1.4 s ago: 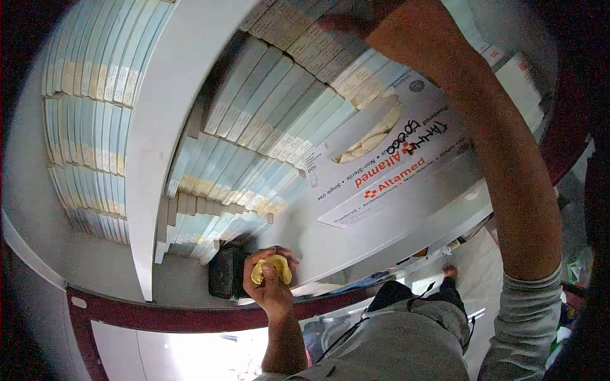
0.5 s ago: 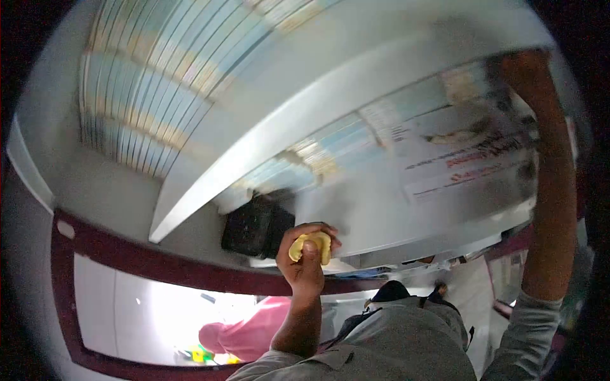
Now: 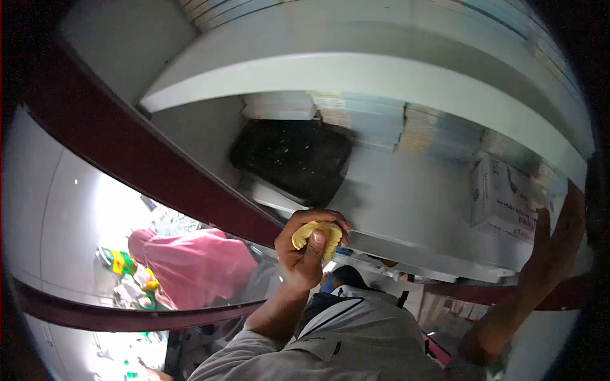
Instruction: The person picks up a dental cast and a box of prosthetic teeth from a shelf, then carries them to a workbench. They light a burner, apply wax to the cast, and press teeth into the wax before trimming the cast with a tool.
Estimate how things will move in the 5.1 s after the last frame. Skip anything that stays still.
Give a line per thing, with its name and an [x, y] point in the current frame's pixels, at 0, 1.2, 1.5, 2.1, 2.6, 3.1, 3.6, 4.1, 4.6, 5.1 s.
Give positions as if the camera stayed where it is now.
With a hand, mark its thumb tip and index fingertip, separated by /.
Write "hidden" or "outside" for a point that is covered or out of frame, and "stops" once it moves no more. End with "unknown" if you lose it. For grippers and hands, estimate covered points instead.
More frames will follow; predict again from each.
yellow dental cast: [317, 236] [308, 236] [291, 223] [293, 224] [281, 230] [285, 210] [286, 220] [277, 221] [288, 218] [296, 210]
black plastic container with label: [291, 162] [291, 162] [291, 162] [299, 154] [356, 150] [427, 162] [434, 163] stops
left hand: [318, 234]/[331, 216] [308, 235]/[322, 222] [293, 220]/[307, 209] [297, 225]/[310, 213] [283, 230]/[296, 217] [289, 209]/[302, 196] [287, 218]/[301, 207] [280, 219]/[291, 207] [271, 204]/[303, 198] [253, 197]/[305, 185]
right hand: [553, 209]/[571, 185] [323, 180]/[314, 145] [287, 127]/[290, 109] [299, 121]/[304, 113] [364, 178]/[361, 154] [428, 189]/[433, 164] [306, 112]/[277, 63] [310, 85]/[282, 49] [305, 93]/[283, 55] [315, 115]/[299, 77]

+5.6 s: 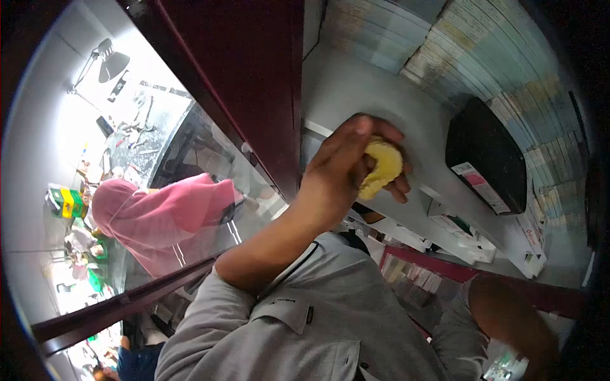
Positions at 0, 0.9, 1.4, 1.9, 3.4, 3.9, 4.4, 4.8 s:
yellow dental cast: [382, 165] [419, 138] [412, 138] [407, 136] [405, 141] stops
left hand: [357, 120]/[400, 137] [427, 105]/[427, 124] [418, 96]/[421, 122] [410, 92]/[415, 119] [407, 98]/[414, 123] stops
right hand: [470, 277]/[473, 233] [513, 295]/[522, 230] [498, 300]/[512, 230] [508, 225]/[561, 114] unknown

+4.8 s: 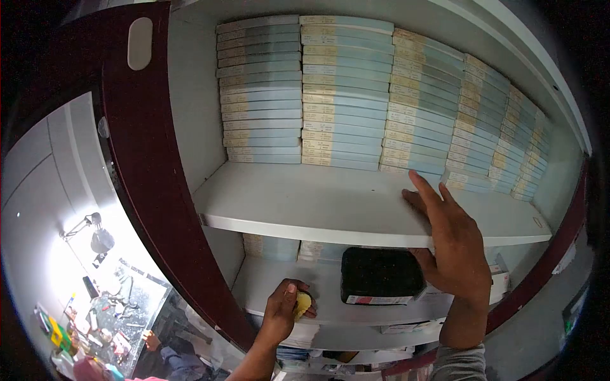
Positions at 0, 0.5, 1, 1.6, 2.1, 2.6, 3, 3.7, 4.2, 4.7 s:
yellow dental cast: [302, 304] [302, 303] [302, 303] [302, 304] [299, 304] [302, 301] [309, 312] [334, 324] [339, 322] [327, 310]
flat blue and white box of prosthetic teeth: hidden hidden hidden hidden hidden hidden [428, 287] [388, 285] [396, 285] [386, 284]
left hand: [290, 283]/[307, 290] [290, 283]/[306, 290] [290, 284]/[304, 290] [290, 284]/[306, 290] [288, 282]/[304, 289] [292, 281]/[304, 286] [299, 294]/[320, 297] [321, 310]/[337, 288] [324, 307]/[337, 285] [316, 289]/[328, 275]
right hand: [416, 247]/[414, 177] [418, 244]/[412, 187] [414, 247]/[408, 205] [434, 66]/[438, 41] [478, 64]/[486, 44] unknown

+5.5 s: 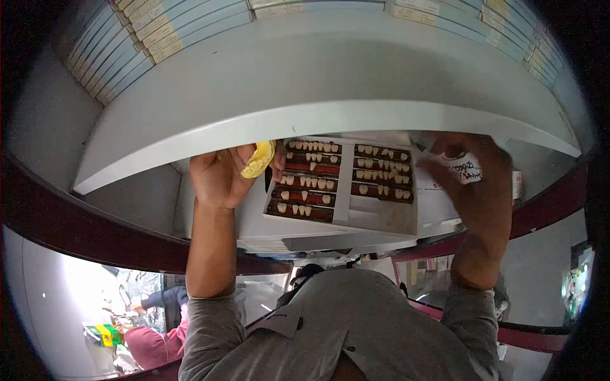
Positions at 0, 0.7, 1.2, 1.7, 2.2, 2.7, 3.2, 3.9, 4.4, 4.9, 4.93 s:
yellow dental cast: [260, 157] [269, 154] [271, 151] [275, 150] [276, 151] [274, 163] [272, 168] [274, 164] [277, 161] stops
small prosthetic tooth: [331, 185] [331, 185] [331, 185] [331, 185] [331, 185] [325, 185] [324, 186] [312, 160] [325, 144] [317, 146] [317, 146]
left hand: [213, 124]/[262, 118] [218, 126]/[272, 109] [225, 124]/[276, 107] [230, 124]/[278, 108] [228, 127]/[275, 109] [223, 142]/[260, 119] [223, 150]/[257, 127] [231, 160]/[258, 130] [231, 154]/[254, 121] stops
right hand: [427, 164]/[438, 144] [407, 204]/[412, 193] [408, 195]/[412, 188] [409, 191]/[413, 186] [403, 196]/[408, 184] [340, 184]/[339, 173] [339, 190]/[347, 181] [320, 168]/[312, 148] [346, 133]/[313, 152] [337, 118]/[306, 135] [335, 120]/[304, 140]

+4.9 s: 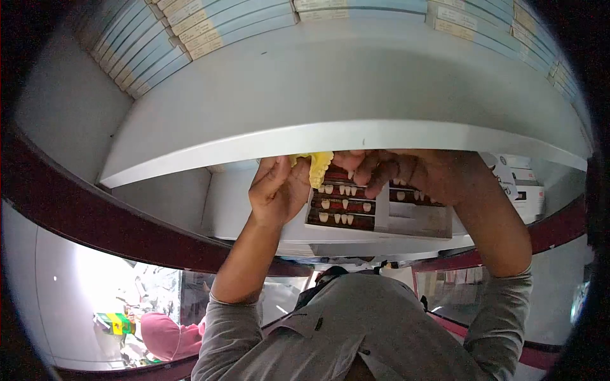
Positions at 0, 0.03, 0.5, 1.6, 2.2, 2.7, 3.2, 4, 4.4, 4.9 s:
yellow dental cast: [319, 164] [320, 164] [318, 162] [315, 175] [314, 175] [315, 159] [317, 158] [318, 153] stops
small prosthetic tooth: [366, 156] [366, 156] [359, 157] hidden [299, 152] [298, 150] [298, 150] [373, 190] [366, 188] [368, 189]
left hand: [267, 156]/[297, 123] [267, 156]/[298, 123] [264, 154]/[295, 123] [261, 151]/[304, 124] [270, 141]/[306, 120] [264, 138]/[303, 121] [263, 139]/[300, 123] [260, 133]/[324, 128] [259, 132]/[315, 122] [255, 133]/[315, 129]
right hand: [384, 128]/[351, 143] [382, 131]/[349, 147] [379, 145]/[346, 160] [313, 169]/[299, 150] [304, 166]/[293, 141] [300, 161]/[299, 133] [308, 163]/[298, 135] [371, 177]/[368, 166] [374, 190]/[372, 182] [370, 192]/[372, 185]

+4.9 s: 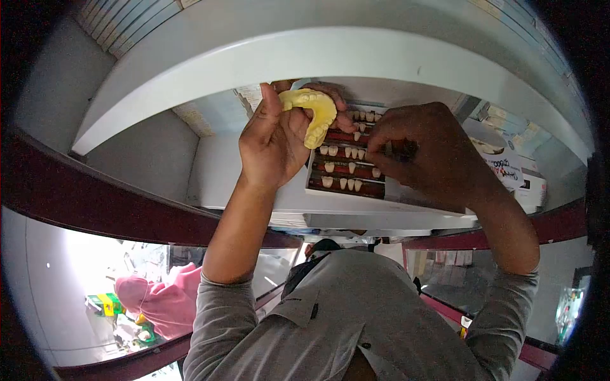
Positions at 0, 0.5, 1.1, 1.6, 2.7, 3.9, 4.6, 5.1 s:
yellow dental cast: [318, 108] [315, 107] [316, 108] [310, 108] [314, 110] [312, 109] [307, 128] [305, 124]
small prosthetic tooth: hidden [377, 129] [377, 132] hidden hidden [359, 111] [292, 104] [287, 105]
left hand: [251, 84]/[322, 83] [252, 86]/[317, 72] [252, 87]/[319, 75] [247, 87]/[307, 70] [260, 85]/[311, 67] [256, 85]/[311, 73] [252, 88]/[295, 69] [246, 87]/[294, 65]
right hand: [379, 159]/[381, 151] [396, 123]/[400, 119] [390, 130]/[388, 127] [384, 130]/[384, 128] [398, 139]/[386, 130] [364, 105]/[359, 105] [301, 114]/[297, 100] [295, 119]/[288, 96]

